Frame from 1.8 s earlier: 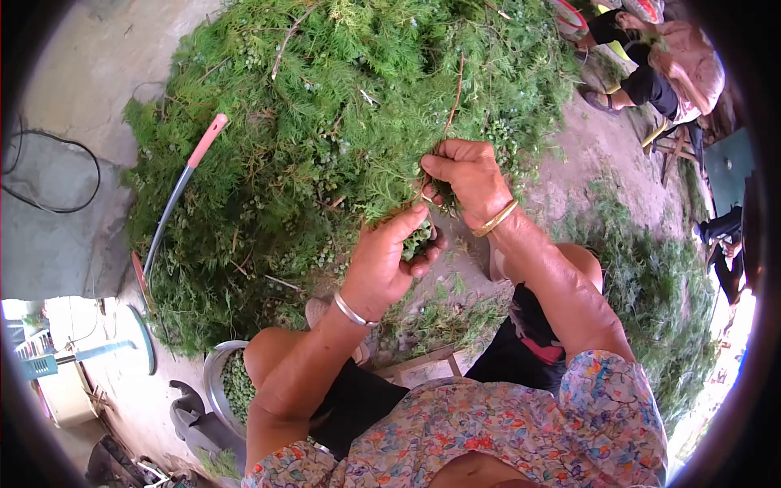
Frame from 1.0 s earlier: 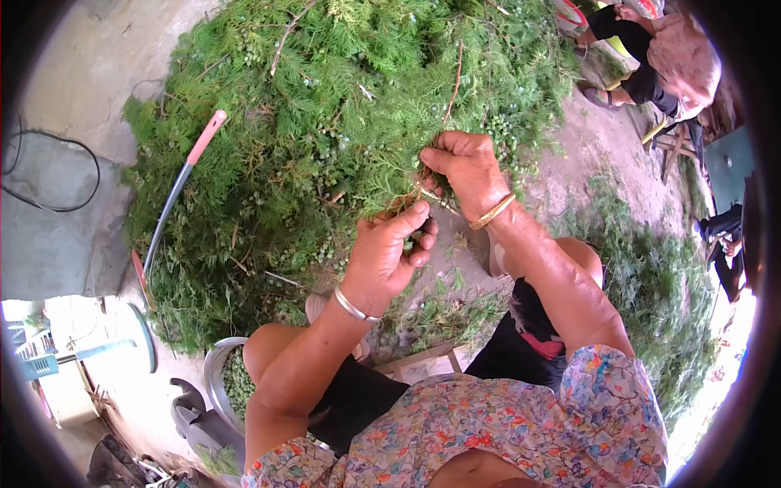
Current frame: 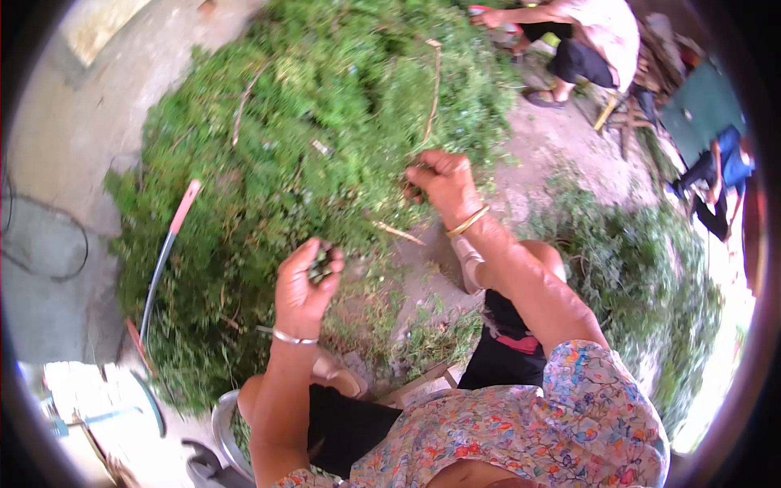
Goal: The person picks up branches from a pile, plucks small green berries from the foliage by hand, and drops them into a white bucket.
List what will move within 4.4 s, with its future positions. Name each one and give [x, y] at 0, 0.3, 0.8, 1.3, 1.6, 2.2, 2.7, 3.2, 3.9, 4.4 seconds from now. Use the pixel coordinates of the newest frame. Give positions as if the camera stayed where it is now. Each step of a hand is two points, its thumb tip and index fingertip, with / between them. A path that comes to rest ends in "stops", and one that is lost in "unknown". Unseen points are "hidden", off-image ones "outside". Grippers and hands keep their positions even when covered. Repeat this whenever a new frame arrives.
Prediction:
thin cypress sprig: [405, 152] [534, 132] hidden hidden hidden hidden hidden hidden hidden hidden
forked cypress branch: hidden hidden hidden hidden hidden hidden hidden hidden [260, 235] [259, 253]
handful of green berries: [321, 264] [264, 275] [236, 380] [226, 441] [227, 480] hidden hidden hidden hidden hidden
left hand: [309, 240]/[321, 246] [247, 245]/[261, 251] [149, 379]/[172, 364] [207, 428]/[212, 432] [211, 478]/[214, 471] [263, 477]/[259, 472] [215, 382]/[220, 381] [250, 260]/[247, 249] [267, 236]/[262, 236] [268, 258]/[259, 262]
right hand: [411, 171]/[410, 171] [521, 169]/[517, 170] [637, 295]/[638, 296] [587, 297]/[589, 303] [583, 275]/[580, 281] [582, 254]/[579, 253] [502, 195]/[495, 188] [358, 236]/[355, 228] [353, 227]/[351, 218] [351, 225]/[350, 222]

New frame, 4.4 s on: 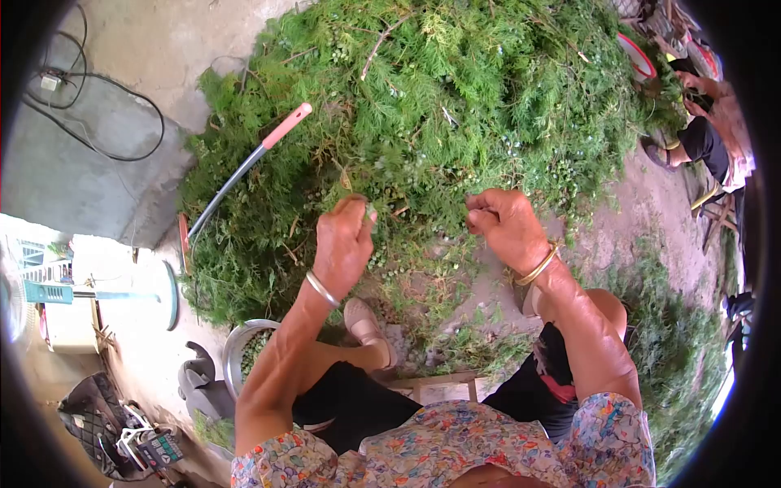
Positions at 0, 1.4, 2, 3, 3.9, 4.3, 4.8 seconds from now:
forked cypress branch: [366, 205] [425, 237] [441, 264] [521, 229] [525, 201] [546, 206] [530, 193]
left hand: [374, 214]/[363, 214] [427, 227]/[444, 223] [340, 175]/[355, 181] [436, 177]/[440, 197] [509, 248]/[499, 242] [434, 203]/[434, 206] [470, 220]/[476, 189]
right hand: [474, 214]/[472, 209] [434, 276]/[449, 263] [496, 179]/[489, 179] [591, 151]/[577, 155] [536, 151]/[528, 170] [587, 137]/[575, 143] [559, 134]/[549, 146]

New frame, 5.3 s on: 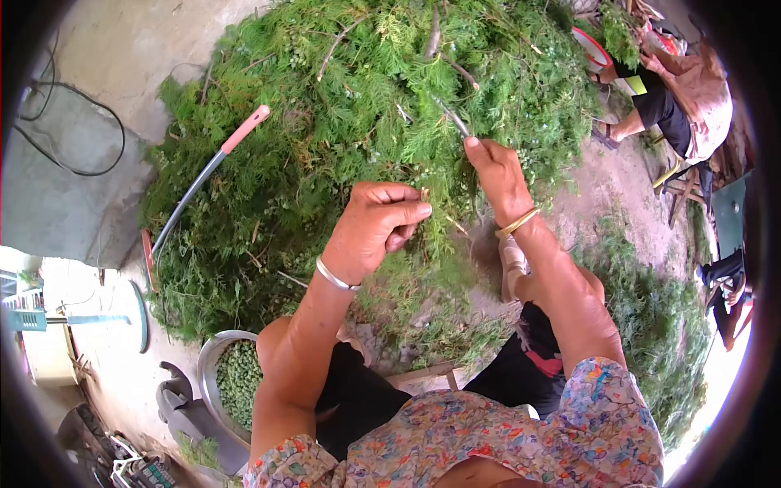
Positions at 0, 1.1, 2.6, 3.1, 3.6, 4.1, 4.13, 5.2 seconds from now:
forked cypress branch: [449, 177] [402, 183] [429, 162] [420, 164] [418, 163] [415, 165] [417, 165] [421, 175]
left hand: [427, 209]/[421, 216] [413, 192]/[416, 196] [438, 199]/[433, 208] [430, 197]/[428, 200] [404, 189]/[412, 188] [430, 202]/[429, 203] [428, 201]/[426, 202] [359, 168]/[359, 169]
right hand: [467, 142]/[472, 160] [421, 205]/[415, 208] [454, 164]/[444, 171] [450, 165]/[438, 173] [456, 160]/[445, 170] [446, 169]/[434, 171] [446, 169]/[435, 171] [441, 177]/[438, 181]

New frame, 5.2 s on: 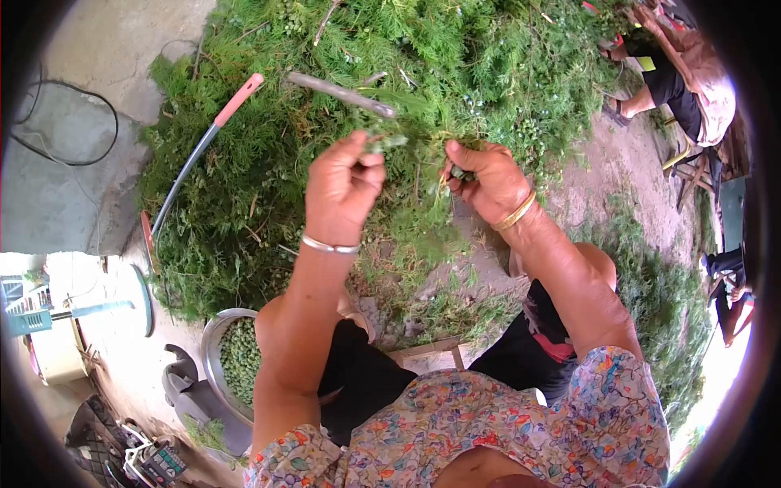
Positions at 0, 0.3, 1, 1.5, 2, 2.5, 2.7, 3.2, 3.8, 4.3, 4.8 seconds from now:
forked cypress branch: [427, 140] [424, 144] [405, 151] [406, 152] [405, 152] [400, 144] [404, 144] [408, 145] [416, 152] [430, 126] [424, 132]
handful of green berries: [376, 145] [384, 162] hidden hidden hidden [394, 182] [396, 186] [402, 194] [410, 204] [399, 187] [427, 213]
left hand: [359, 134]/[359, 134] [362, 141]/[372, 140] [395, 165]/[397, 159] [393, 161]/[394, 157] [393, 161]/[397, 154] [394, 151]/[407, 153] [407, 156]/[415, 145] [433, 175]/[432, 175] [422, 162]/[428, 166] [389, 149]/[406, 163] [443, 175]/[445, 183]
right hand: [450, 143]/[446, 148] [449, 146]/[440, 149] [424, 180]/[428, 177] [425, 181]/[419, 173] [426, 176]/[422, 169] [433, 159]/[430, 159] [437, 157]/[432, 158] [441, 166]/[439, 171] [453, 160]/[456, 176] [470, 127]/[456, 136] [459, 135]/[439, 142]

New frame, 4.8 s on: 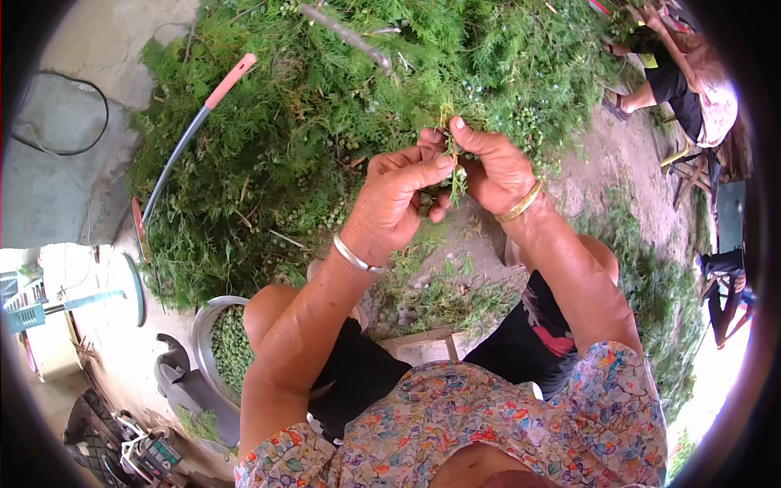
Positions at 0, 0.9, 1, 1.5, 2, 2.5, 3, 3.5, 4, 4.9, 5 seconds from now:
forked cypress branch: [425, 112] [433, 130] [430, 129] [432, 145] [432, 138] [422, 126] [419, 133] [392, 129] [400, 136] [385, 166] [384, 164]
handful of green berries: [427, 198] [436, 208] [431, 211] [194, 260] hidden hidden hidden hidden hidden hidden hidden
left hand: [445, 158]/[446, 167] [447, 165]/[450, 183] [444, 166]/[446, 187] [191, 261]/[194, 236] [211, 328]/[203, 317] [456, 169]/[456, 163] [445, 198]/[454, 201] [449, 169]/[445, 174] [453, 189]/[453, 192] [407, 168]/[403, 167] [393, 165]/[390, 166]
right hand: [462, 117]/[440, 124] [449, 130]/[443, 131] [449, 131]/[443, 132] [460, 123]/[451, 137] [463, 126]/[451, 133] [455, 127]/[437, 138] [448, 121]/[431, 133] [426, 135]/[406, 151] [438, 132]/[423, 152] [452, 177]/[435, 183] [453, 184]/[435, 193]

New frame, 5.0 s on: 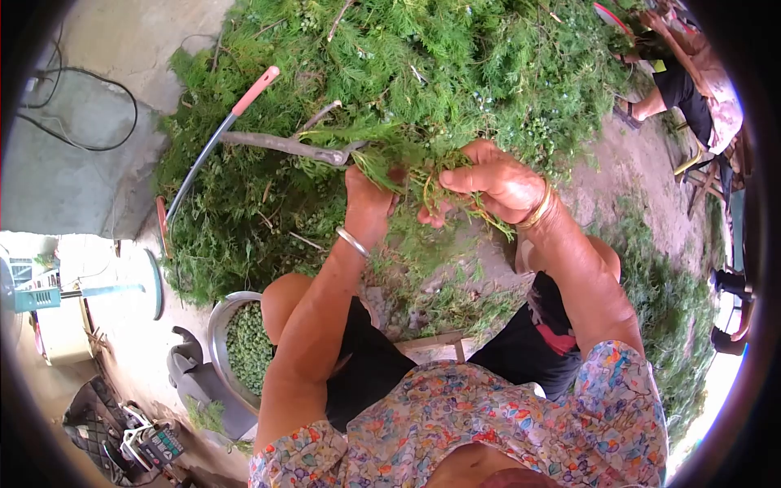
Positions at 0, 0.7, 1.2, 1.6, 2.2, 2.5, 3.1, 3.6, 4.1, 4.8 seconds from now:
forked cypress branch: [388, 165] [362, 163] [351, 165] [353, 167] [366, 160] [468, 139] [488, 114] [471, 125] stops
left hand: [399, 168]/[396, 169] [349, 152]/[345, 142] [298, 154]/[326, 137] [290, 157]/[305, 139] [282, 149]/[304, 140] [291, 148]/[301, 147] [393, 165]/[396, 158] [394, 172]/[402, 175] [382, 162]/[402, 166] [370, 165]/[385, 171]
right hand: [443, 178]/[430, 188] [493, 106]/[458, 161] [433, 204]/[436, 181] [423, 216]/[441, 214] [419, 206]/[435, 214] [452, 138]/[453, 147] [518, 101]/[511, 102] [500, 113]/[498, 114] [492, 111]/[488, 115] [493, 108]/[490, 114]

